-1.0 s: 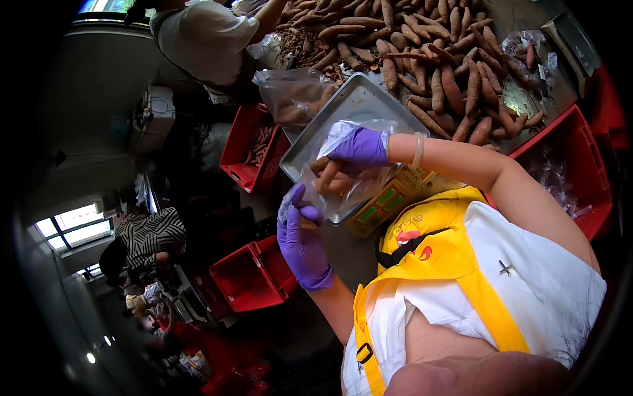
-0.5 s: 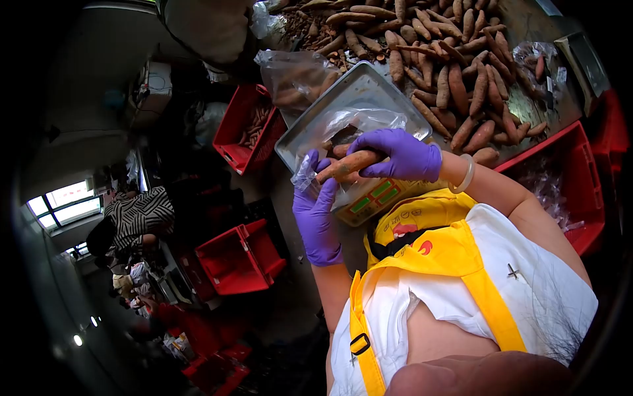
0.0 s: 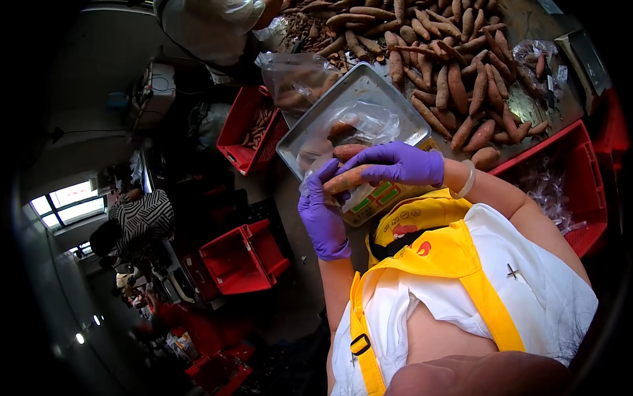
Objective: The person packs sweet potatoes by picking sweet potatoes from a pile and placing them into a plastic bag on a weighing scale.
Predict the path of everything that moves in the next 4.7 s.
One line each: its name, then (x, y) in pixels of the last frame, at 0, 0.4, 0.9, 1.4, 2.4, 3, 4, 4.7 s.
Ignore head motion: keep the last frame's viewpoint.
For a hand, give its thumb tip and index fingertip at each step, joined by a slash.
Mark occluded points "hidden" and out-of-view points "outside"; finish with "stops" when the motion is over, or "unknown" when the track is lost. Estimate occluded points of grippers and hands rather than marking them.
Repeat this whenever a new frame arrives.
clear plastic bag of sweet potatoes: (348, 144) (350, 142) (342, 160) (340, 158) (350, 146) (369, 143) (382, 142) (370, 136)
slender brown sweet potato: hidden hidden hidden hidden (346, 137) (455, 73) (500, 67) hidden
left hand: (313, 177)/(331, 165) (314, 176)/(329, 160) (297, 186)/(305, 168) (294, 177)/(297, 155) (291, 176)/(296, 151) (313, 174)/(313, 149) (340, 156)/(343, 139) (324, 148)/(325, 138)
right hand: (365, 176)/(350, 170) (369, 168)/(354, 171) (376, 145)/(361, 132) (376, 141)/(364, 126) (363, 134)/(354, 128) (472, 83)/(456, 83) (505, 79)/(506, 71) (475, 9)/(480, 1)

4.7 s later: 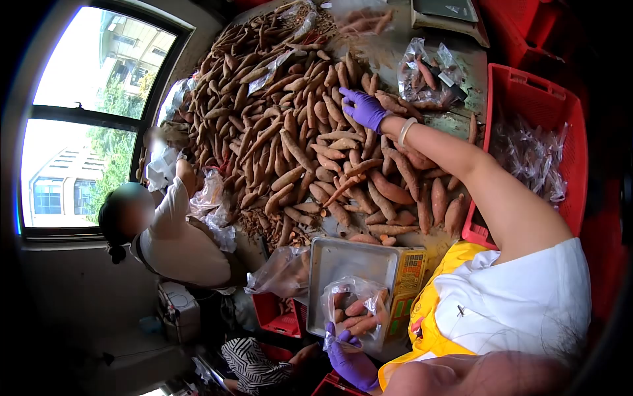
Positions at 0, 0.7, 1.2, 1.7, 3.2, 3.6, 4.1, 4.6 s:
clear plastic bag of sweet potatoes: (354, 310) (341, 310) (341, 349) (346, 350) (351, 341) (348, 357) (356, 340) (354, 362)
tapered tan sweet potato: hidden (303, 135) (342, 324) (345, 331) (373, 310) (365, 263) hidden hidden
left hand: (331, 342)/(329, 328) (317, 337)/(317, 320) (315, 375)/(306, 358) (329, 382)/(320, 371) outside/(330, 371) (330, 388)/(325, 383) (342, 363)/(330, 363) (338, 388)/(319, 374)
right hand: (343, 106)/(340, 91) (316, 114)/(307, 121) (342, 315)/(331, 312) (370, 307)/(354, 299) (380, 318)/(374, 306) (377, 290)/(360, 286) (361, 308)/(343, 282) (367, 346)/(351, 350)

